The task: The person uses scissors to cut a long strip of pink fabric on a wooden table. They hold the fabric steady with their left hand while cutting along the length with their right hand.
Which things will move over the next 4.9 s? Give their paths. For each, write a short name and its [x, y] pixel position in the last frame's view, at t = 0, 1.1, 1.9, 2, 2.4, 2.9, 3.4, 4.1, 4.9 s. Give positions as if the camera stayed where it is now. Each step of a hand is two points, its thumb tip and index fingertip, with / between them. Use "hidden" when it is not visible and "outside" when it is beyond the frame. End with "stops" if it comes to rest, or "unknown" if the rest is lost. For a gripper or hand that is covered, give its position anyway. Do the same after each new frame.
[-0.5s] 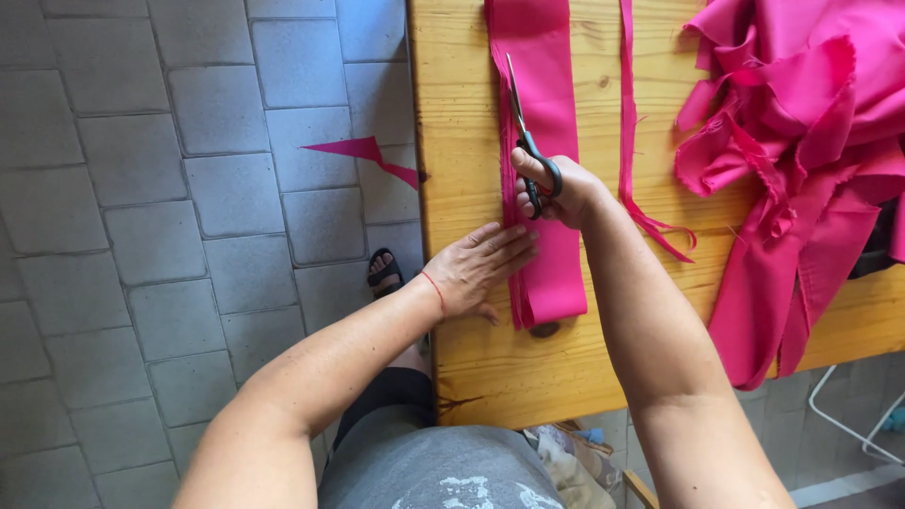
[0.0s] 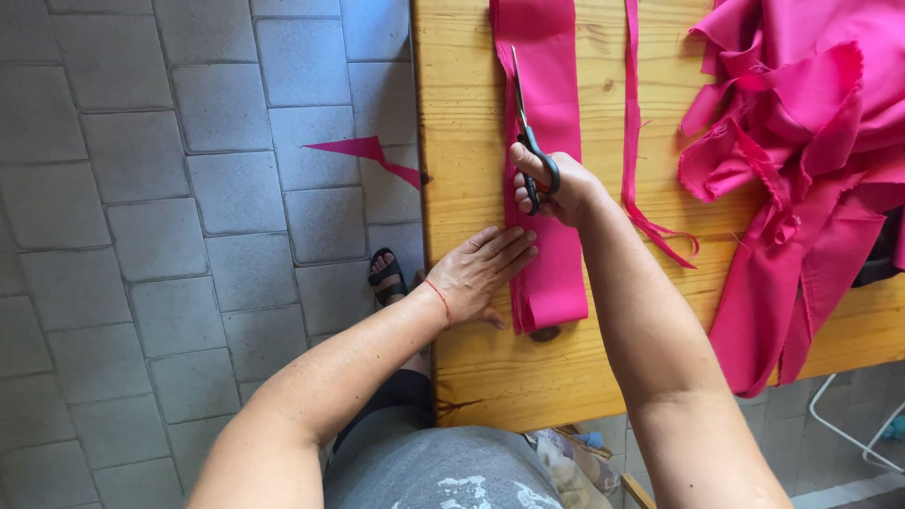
black-handled scissors: [527, 136] [525, 128] [526, 112] [524, 110] [526, 102] [524, 96] [523, 96] [534, 137] [625, 271]
left hand: [498, 334]/[534, 251] [499, 332]/[534, 250] [500, 332]/[532, 251] [502, 333]/[533, 251] [501, 333]/[532, 251] [503, 335]/[532, 252] [501, 334]/[533, 251] [500, 337]/[534, 249] [463, 193]/[478, 83]
right hand: [508, 142]/[516, 182] [506, 131]/[518, 177] [506, 113]/[516, 165] [507, 115]/[520, 165] [503, 105]/[515, 155] [501, 100]/[515, 148] [497, 101]/[514, 145] [514, 158]/[531, 190] [576, 249]/[572, 257]

